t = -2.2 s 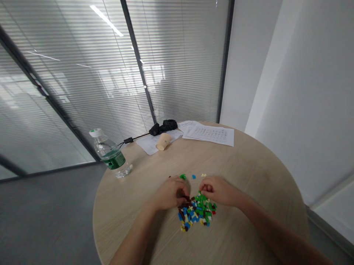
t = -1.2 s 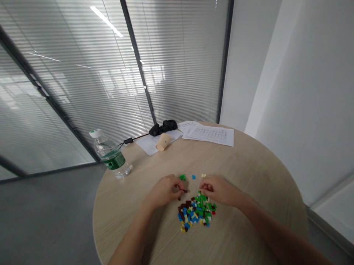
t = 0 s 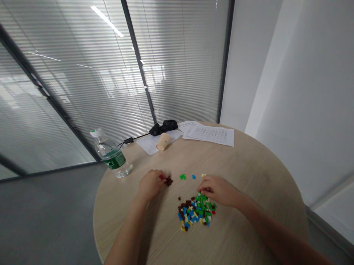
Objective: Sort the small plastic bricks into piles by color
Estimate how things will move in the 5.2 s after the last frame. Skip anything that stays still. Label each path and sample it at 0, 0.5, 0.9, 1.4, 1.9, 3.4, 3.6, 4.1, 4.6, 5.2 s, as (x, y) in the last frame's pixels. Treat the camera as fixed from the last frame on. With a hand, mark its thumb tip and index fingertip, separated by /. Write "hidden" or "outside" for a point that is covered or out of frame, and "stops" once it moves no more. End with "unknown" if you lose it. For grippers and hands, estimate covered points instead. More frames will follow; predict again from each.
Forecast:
green brick: hidden hidden (203, 195) (204, 179) (200, 182) (182, 177) (182, 177) hidden hidden hidden
left hand: (164, 180)/(165, 180) (169, 177)/(170, 175) (172, 182)/(175, 182) (181, 179)/(184, 180) (189, 187)/(190, 184) (180, 178)/(181, 177) (180, 178)/(181, 177) (186, 185)/(188, 185) (194, 190)/(195, 192) (197, 188)/(197, 189)
right hand: (202, 192)/(198, 195) (205, 196)/(202, 197) (207, 201)/(202, 199) (205, 183)/(202, 183) (202, 185)/(200, 184) (200, 182)/(196, 180) (201, 186)/(196, 186) (199, 195)/(196, 196) (198, 190)/(198, 192) (196, 188)/(197, 186)

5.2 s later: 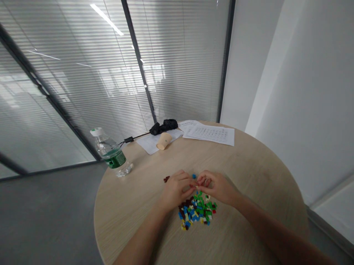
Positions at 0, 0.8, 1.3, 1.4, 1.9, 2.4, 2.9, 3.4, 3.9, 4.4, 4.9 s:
cream brick: (197, 185) (207, 172) (205, 173) (205, 174) (204, 174) (204, 174) hidden hidden hidden hidden hidden
cream brick: hidden (207, 196) (207, 196) (207, 196) (207, 196) (209, 177) (207, 175) (206, 173) (205, 173) hidden hidden
left hand: (198, 187)/(197, 188) (192, 185)/(194, 186) (193, 187)/(195, 190) (192, 187)/(194, 190) (191, 188)/(193, 190) (190, 190)/(193, 192) (190, 190)/(194, 192) (190, 190)/(193, 192) (191, 190)/(193, 192) (192, 196)/(193, 199) (187, 187)/(190, 188)
right hand: (197, 187)/(197, 185) (209, 173)/(207, 172) (206, 173)/(205, 172) (206, 172)/(205, 172) (212, 198)/(207, 197) (210, 178)/(210, 180) (208, 176)/(207, 178) (207, 176)/(204, 173) (204, 176)/(200, 173) (200, 190)/(199, 191) (200, 195)/(198, 197)

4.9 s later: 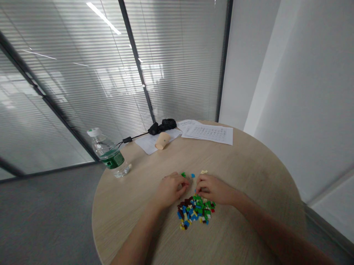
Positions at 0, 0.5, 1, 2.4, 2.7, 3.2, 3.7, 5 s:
green brick: (197, 192) (195, 184) (181, 175) (182, 176) (183, 176) hidden hidden hidden
small blue brick: hidden (196, 190) (196, 190) (196, 190) (196, 190) (196, 191) (200, 174) (192, 176)
left hand: (186, 187)/(189, 188) (193, 186)/(195, 187) (179, 174)/(178, 175) (178, 182)/(179, 185) (181, 182)/(184, 183) (182, 189)/(186, 192) (183, 188)/(188, 189) (182, 187)/(186, 189)
right hand: (198, 194)/(197, 197) (196, 186)/(195, 187) (199, 178)/(196, 178) (200, 188)/(197, 190) (200, 188)/(197, 190) (196, 193)/(195, 194) (200, 175)/(199, 176) (193, 177)/(191, 178)

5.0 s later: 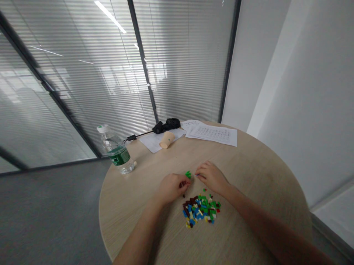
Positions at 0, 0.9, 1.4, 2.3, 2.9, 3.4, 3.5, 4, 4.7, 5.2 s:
small green brick: (205, 189) (205, 189) (205, 189) (205, 189) (201, 189) (197, 180) (198, 179) (184, 172) (184, 175) (185, 175)
left hand: (186, 186)/(190, 188) (184, 196)/(186, 196) (184, 189)/(188, 191) (176, 177)/(177, 177) (180, 178)/(183, 177) (198, 182)/(195, 182) (199, 182)/(196, 182) (180, 171)/(181, 171) (182, 171)/(184, 169) (189, 177)/(191, 176)
right hand: (197, 176)/(195, 177) (209, 174)/(203, 172) (204, 173)/(201, 173) (204, 182)/(202, 185) (201, 189)/(201, 192) (196, 181)/(198, 181) (197, 180)/(199, 179) (200, 174)/(200, 173) stops

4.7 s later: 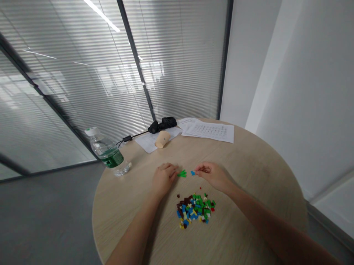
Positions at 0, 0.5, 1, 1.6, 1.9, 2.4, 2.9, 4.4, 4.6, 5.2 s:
small brown brick: (178, 196) (178, 196) (178, 196) (178, 196) (178, 196) (178, 196) hidden (181, 197) (183, 197) (174, 189)
tiny red brick: (200, 188) (200, 188) (200, 188) (201, 187) (201, 186) (200, 178) (196, 182) hidden hidden hidden
left hand: (178, 171)/(180, 168) (185, 176)/(188, 175) (184, 176)/(187, 171) (182, 175)/(184, 173) (167, 173)/(169, 172) (172, 177)/(173, 177) (196, 186)/(198, 184) (179, 198)/(181, 200) (182, 199)/(183, 201) (174, 191)/(173, 191)
right hand: (195, 173)/(195, 172) (195, 173)/(194, 173) (196, 172)/(195, 172) (205, 189)/(202, 190) (204, 187)/(202, 191) (203, 181)/(199, 182) (195, 186)/(194, 175) (217, 217)/(213, 207) stops

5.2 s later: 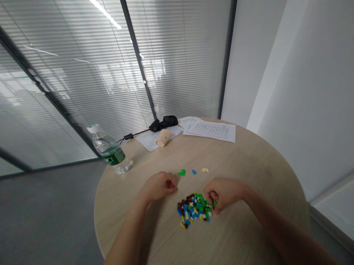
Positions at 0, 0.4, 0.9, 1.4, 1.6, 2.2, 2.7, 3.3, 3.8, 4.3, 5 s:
red brick: hidden hidden hidden (207, 181) (204, 185) (195, 185) (176, 187) (174, 190) (174, 190) (174, 190) hidden
left hand: (175, 190)/(174, 190) (184, 187)/(191, 185) (192, 193)/(200, 195) (189, 186)/(194, 189) (186, 185)/(190, 188) (195, 186)/(192, 188) (177, 186)/(177, 187) (176, 189)/(174, 192) (177, 177)/(179, 179) (177, 179)/(180, 180) (181, 182)/(184, 184)
right hand: (218, 217)/(213, 208) (217, 214)/(211, 209) (216, 211)/(211, 210) (209, 185)/(207, 186) (207, 191)/(204, 191) (194, 189)/(197, 186) (197, 184)/(197, 183) (199, 184)/(193, 180) (199, 192)/(195, 197) (205, 178)/(202, 180) (207, 171)/(206, 171)

